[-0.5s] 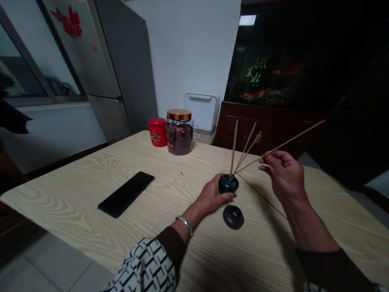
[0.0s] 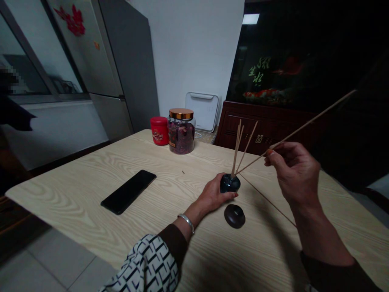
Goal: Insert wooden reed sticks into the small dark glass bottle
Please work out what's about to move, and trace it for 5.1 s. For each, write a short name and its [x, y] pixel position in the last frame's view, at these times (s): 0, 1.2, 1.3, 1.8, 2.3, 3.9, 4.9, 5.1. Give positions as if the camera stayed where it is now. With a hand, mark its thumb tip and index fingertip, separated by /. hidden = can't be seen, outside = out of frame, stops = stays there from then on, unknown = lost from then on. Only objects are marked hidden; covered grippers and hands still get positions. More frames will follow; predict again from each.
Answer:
small dark glass bottle: [230, 184] [230, 184] [230, 184] [229, 184] [229, 184] [237, 173] stops
wooden reed stick: [266, 200] [261, 183] [264, 155] [274, 136] [246, 147] hidden hidden hidden
left hand: [238, 196]/[229, 176] [238, 195]/[229, 176] [237, 196]/[230, 176] [238, 195]/[229, 176] [236, 196]/[230, 176] [222, 129]/[219, 99] [221, 158]/[222, 127] [224, 167]/[225, 156]
right hand: [265, 151]/[270, 150] [265, 188]/[268, 190] [265, 172]/[267, 174] [253, 157]/[256, 158] [237, 173]/[237, 175] [342, 132]/[336, 84] [319, 156]/[307, 122] [261, 160]/[254, 154]

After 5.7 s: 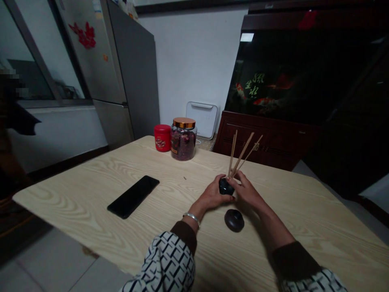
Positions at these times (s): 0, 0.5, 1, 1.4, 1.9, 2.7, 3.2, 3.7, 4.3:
small dark glass bottle: [226, 187] [225, 189] [226, 189] [226, 188] [227, 190] [227, 189] [228, 190] [227, 190] [228, 197]
round dark brown lid: [234, 220] [234, 220] [233, 219] [247, 175] [232, 177] [232, 179] [232, 179] [232, 179] [233, 183]
bunch of wooden reed sticks: [241, 157] [259, 179] [247, 204] stops
left hand: [233, 200]/[226, 176] [233, 201]/[227, 183] [230, 200]/[227, 181] [231, 201]/[226, 183] [234, 202]/[227, 184] [234, 202]/[228, 184] [234, 202]/[228, 183] [234, 202]/[228, 184] [227, 205]/[219, 190]
right hand: [227, 179]/[227, 174] [263, 180]/[271, 184] [236, 221]/[234, 207] [242, 181]/[244, 165] [232, 181]/[235, 175] [240, 166]/[240, 156] [241, 167]/[242, 161] [230, 185]/[226, 174] [243, 184]/[244, 184]

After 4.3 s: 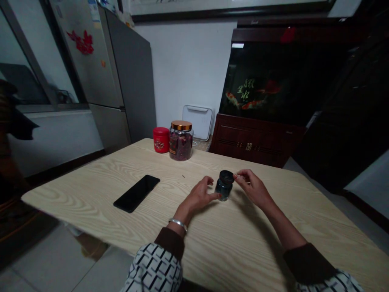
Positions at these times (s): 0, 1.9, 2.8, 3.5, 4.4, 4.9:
round dark brown lid: [227, 177] [225, 175] [227, 177] [227, 176] [230, 210] [223, 214]
left hand: [222, 195]/[215, 183] [232, 194]/[227, 182] stops
right hand: [235, 176]/[237, 177] [216, 176]/[227, 174] [226, 188]/[216, 166] [225, 187]/[217, 167] [231, 214]/[232, 201] [254, 189]/[252, 190]

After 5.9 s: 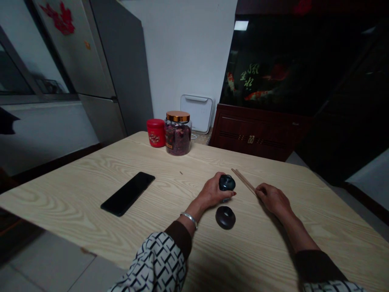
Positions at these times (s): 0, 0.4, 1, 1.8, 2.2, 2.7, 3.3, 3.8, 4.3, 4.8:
wooden reed stick: [255, 191] [269, 152] [245, 151] [240, 154] stops
wooden reed stick: hidden hidden hidden hidden hidden [251, 189] [259, 175] [266, 151] [265, 148] [239, 154]
right hand: [259, 191]/[258, 193] [265, 158]/[266, 159] [238, 163]/[239, 164] [255, 190]/[256, 191] [254, 188]/[256, 190] [253, 190]/[255, 191] [259, 175]/[260, 177] [264, 153]/[266, 154] [259, 152]/[261, 152] [245, 168]/[245, 171]

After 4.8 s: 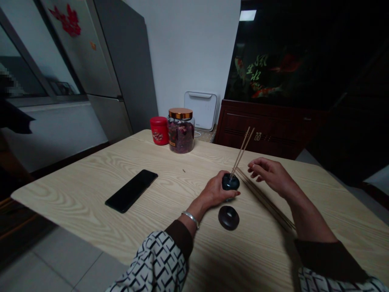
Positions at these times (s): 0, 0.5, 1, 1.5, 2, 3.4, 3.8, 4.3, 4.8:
wooden reed stick: hidden hidden hidden [282, 141] [249, 149] [245, 148] [245, 148] hidden hidden
wooden reed stick: hidden hidden hidden hidden hidden [259, 183] [285, 141] [250, 149] [248, 148]
right hand: [250, 166]/[250, 169] [259, 191]/[260, 191] unknown

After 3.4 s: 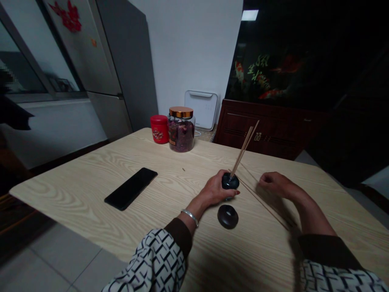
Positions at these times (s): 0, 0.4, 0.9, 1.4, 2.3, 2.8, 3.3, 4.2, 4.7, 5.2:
wooden reed stick: [259, 182] [285, 141] [250, 149] [249, 147] hidden hidden hidden hidden hidden hidden
wooden reed stick: hidden hidden hidden hidden [269, 168] [279, 141] [245, 147] hidden hidden hidden
wooden reed stick: hidden hidden hidden hidden [261, 203] [261, 203] [261, 203] [271, 158] [267, 139] [245, 147]
right hand: [262, 179]/[267, 182] [276, 147]/[279, 150] [241, 164]/[243, 167] [253, 191]/[254, 192] [268, 169]/[269, 168] [266, 149]/[270, 148] [242, 172]/[244, 174] [268, 161]/[270, 159] [251, 154]/[254, 152] [234, 168]/[237, 170]

